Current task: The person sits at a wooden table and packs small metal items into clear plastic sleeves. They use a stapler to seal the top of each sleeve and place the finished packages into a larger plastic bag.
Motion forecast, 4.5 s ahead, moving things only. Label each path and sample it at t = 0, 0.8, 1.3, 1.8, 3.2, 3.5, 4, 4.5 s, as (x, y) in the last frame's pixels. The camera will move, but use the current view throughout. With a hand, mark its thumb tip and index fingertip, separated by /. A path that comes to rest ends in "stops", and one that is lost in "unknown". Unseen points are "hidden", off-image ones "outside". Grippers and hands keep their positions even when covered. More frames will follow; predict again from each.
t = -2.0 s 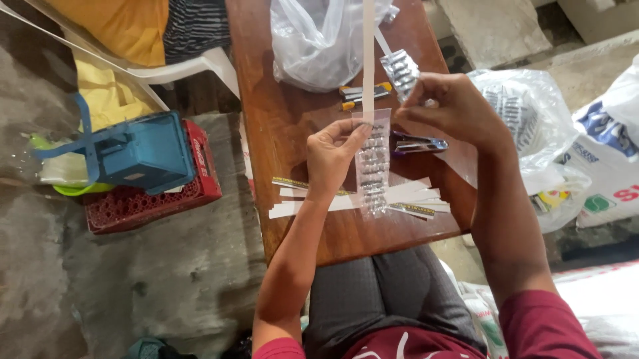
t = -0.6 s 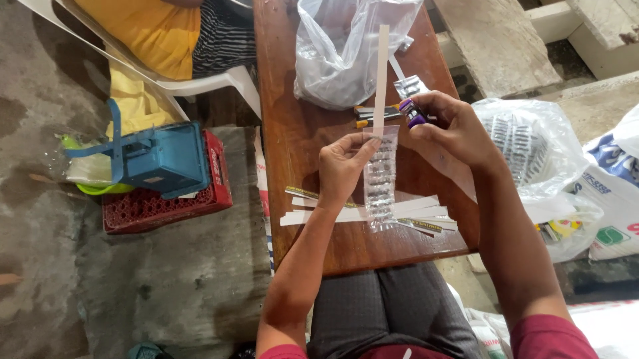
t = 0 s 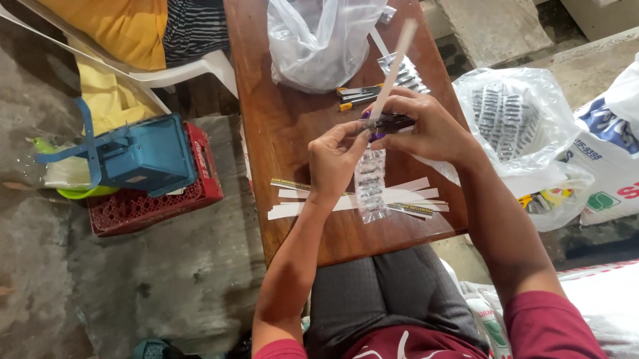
cardboard strip with a chain of clear sachets: (370, 165) (366, 167) (365, 167) (362, 160) (276, 187) (307, 177) (347, 152) (364, 144)
purple stapler: (389, 123) (381, 126) (377, 127) (394, 122) (403, 143) stops
small clear sachet: hidden hidden hidden hidden (356, 145) (361, 144) (380, 127) (376, 115)
left hand: (369, 134)/(368, 124) (364, 134)/(364, 123) (362, 135)/(362, 124) (360, 133)/(358, 125) (252, 164)/(262, 160) (284, 149)/(291, 151) (330, 129)/(327, 127) (351, 130)/(352, 125)
right hand: (367, 155)/(368, 121) (370, 143)/(361, 118) (365, 142)/(359, 118) (386, 145)/(382, 114) (374, 170)/(363, 142) (376, 127)/(380, 125) (387, 105)/(390, 99) (375, 110)/(380, 104)

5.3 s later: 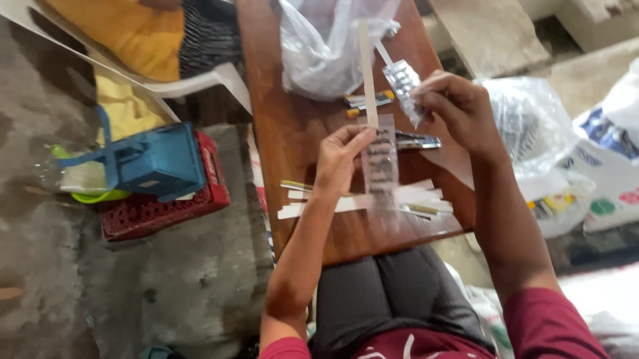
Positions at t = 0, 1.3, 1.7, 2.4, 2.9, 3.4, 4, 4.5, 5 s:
cardboard strip with a chain of clear sachets: (379, 158) (387, 159) (385, 159) (380, 156) (382, 159) (382, 163) (375, 164) (319, 139) (322, 157)
purple stapler: (417, 142) (417, 142) (417, 142) (406, 119) (412, 109) (402, 116) (387, 120) (393, 131) (424, 137)
small clear sachet: (411, 108) (389, 126) (385, 128) (380, 124) (383, 126) hidden hidden hidden hidden
left hand: (373, 130)/(371, 129) (380, 134)/(385, 130) (382, 136)/(382, 133) (376, 132)/(376, 129) (381, 134)/(380, 130) (383, 135)/(382, 128) (377, 133)/(376, 126) (300, 126)/(301, 124) (304, 138)/(304, 135)
right hand: (420, 96)/(415, 97) (380, 126)/(399, 119) (379, 126)/(394, 122) (406, 135)/(403, 120) (399, 131)/(394, 104) (386, 145)/(384, 122) (375, 134)/(375, 118) (391, 155)/(400, 131) (356, 159)/(358, 145)

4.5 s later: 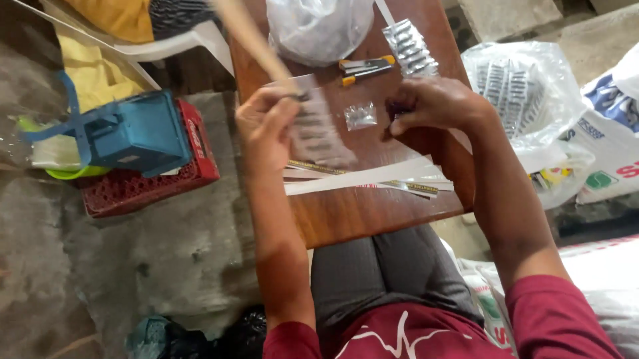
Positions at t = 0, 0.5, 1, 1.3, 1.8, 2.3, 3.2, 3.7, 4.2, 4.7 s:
cardboard strip with a chain of clear sachets: (313, 118) (317, 139) (354, 128) (373, 138) (392, 142) (395, 142) (388, 147) (386, 144) (389, 151) (387, 154)
purple stapler: (399, 110) (437, 118) (437, 118) (437, 118) (437, 118) (437, 118) (437, 118) (418, 98) (427, 100) (419, 98)
small clear sachet: (360, 116) (351, 120) (385, 90) (413, 66) (396, 98) (399, 100) (387, 107) (385, 102) hidden hidden
left hand: (291, 102)/(292, 100) (296, 116)/(296, 113) (344, 100)/(341, 100) (365, 111)/(364, 111) (392, 117)/(390, 118) (395, 119)/(393, 119) (384, 113)/(384, 110) (385, 110)/(381, 106) (391, 111)/(389, 106) (388, 114)/(387, 105)
right hand: (393, 134)/(404, 106) (354, 138)/(357, 121) (362, 99)/(365, 102) (422, 57)/(428, 55) (397, 93)/(415, 94) (396, 97)/(419, 95) (400, 98)/(410, 98) (409, 122)/(407, 100) (401, 130)/(396, 91) (392, 124)/(390, 100)

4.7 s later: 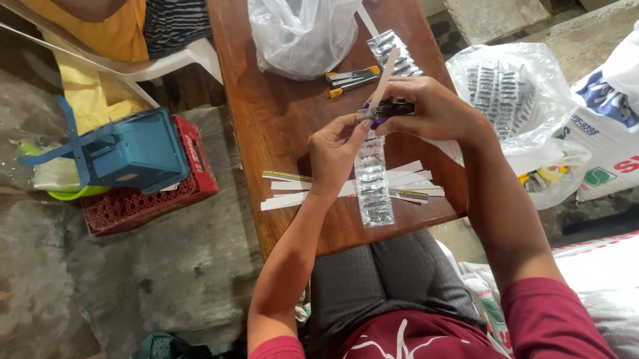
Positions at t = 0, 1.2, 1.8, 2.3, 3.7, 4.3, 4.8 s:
cardboard strip with a chain of clear sachets: (371, 163) (364, 168) (362, 160) (323, 163) (292, 213) (303, 224) (304, 229)
purple stapler: (389, 111) (376, 111) (387, 122) (403, 118) stops
left hand: (370, 124)/(369, 115) (359, 120)/(358, 116) (357, 119)/(355, 114) (306, 129)/(305, 117) (270, 181)/(268, 180) (295, 187)/(292, 183) (290, 193)/(287, 190)
right hand: (374, 134)/(370, 111) (358, 134)/(368, 115) (383, 150)/(381, 116) (361, 161)/(361, 141) (379, 207)/(393, 157) (380, 203)/(391, 159) (387, 197)/(399, 165)

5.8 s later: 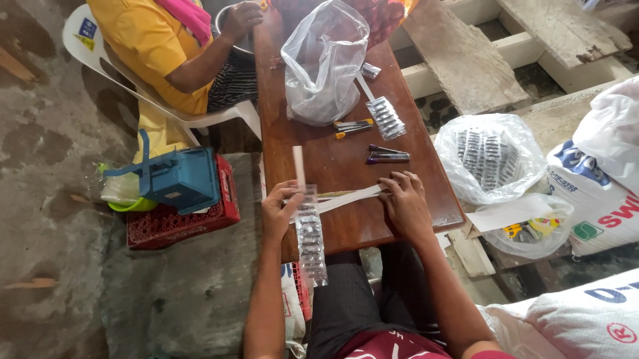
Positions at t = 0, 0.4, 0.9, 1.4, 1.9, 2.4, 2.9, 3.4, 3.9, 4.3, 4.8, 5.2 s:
cardboard strip with a chain of clear sachets: (309, 225) (305, 224) (306, 226) (305, 223) (304, 208) (321, 158) (319, 156) (315, 147) (308, 137) (309, 151) (318, 149) (327, 149)
bunch of white cardboard strips: (345, 197) (344, 199) (349, 196) (352, 207) (352, 209) (357, 213) stops
translucent plastic bag of loose sachets: (323, 65) (323, 65) (323, 65) (323, 65) (323, 65) (323, 65) (323, 65) (323, 65) (327, 71) (325, 76) (330, 83) (331, 87)
left hand: (304, 194)/(302, 192) (295, 194)/(294, 196) (303, 200)/(301, 201) (298, 196)/(298, 198) (295, 197)/(293, 200) (306, 135)/(306, 133) (301, 134)/(301, 131) (293, 129)/(292, 129) (294, 123)/(294, 123) (283, 131)/(283, 134) (302, 125)/(300, 125) (312, 133)/(309, 136)
right hand: (379, 196)/(381, 180) (370, 200)/(381, 179) (351, 204)/(345, 182) (351, 239)/(351, 198) (351, 219)/(352, 198) (382, 175)/(346, 174) (345, 195)/(346, 174) (353, 114)/(352, 98) (337, 114)/(331, 108) (323, 88)/(319, 86) (323, 78)/(325, 76) (321, 92)/(319, 89)

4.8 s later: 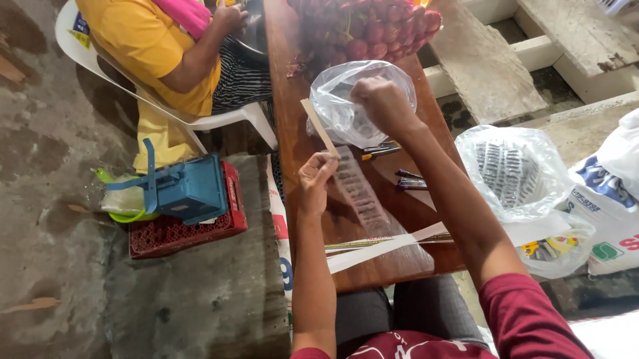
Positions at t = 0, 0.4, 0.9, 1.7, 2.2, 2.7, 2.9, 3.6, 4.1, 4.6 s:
cardboard strip with a chain of clear sachets: (354, 185) (370, 193) (370, 188) (367, 186) (371, 185) (366, 181) (366, 183) (360, 179) (354, 177) (351, 178)
small clear sachet: hidden hidden (363, 156) (350, 163) (356, 165) (372, 151) (363, 155) (353, 151) (346, 151) (344, 152)
left hand: (338, 159)/(336, 159) (354, 175)/(349, 175) (355, 175)/(351, 177) (347, 172)/(348, 172) (352, 169)/(349, 170) (353, 160)/(351, 156) (354, 162)/(354, 158) (354, 164)/(352, 158) (337, 160)/(343, 151) (343, 160)/(343, 156)
right hand: (356, 100)/(359, 99) (369, 133)/(368, 129) (370, 134)/(363, 140) (373, 169)/(364, 163) (372, 165)/(371, 163) (370, 139)/(372, 140) (358, 144)/(358, 141) (345, 146)/(351, 145) (337, 147)/(347, 145) (337, 148)/(342, 144)

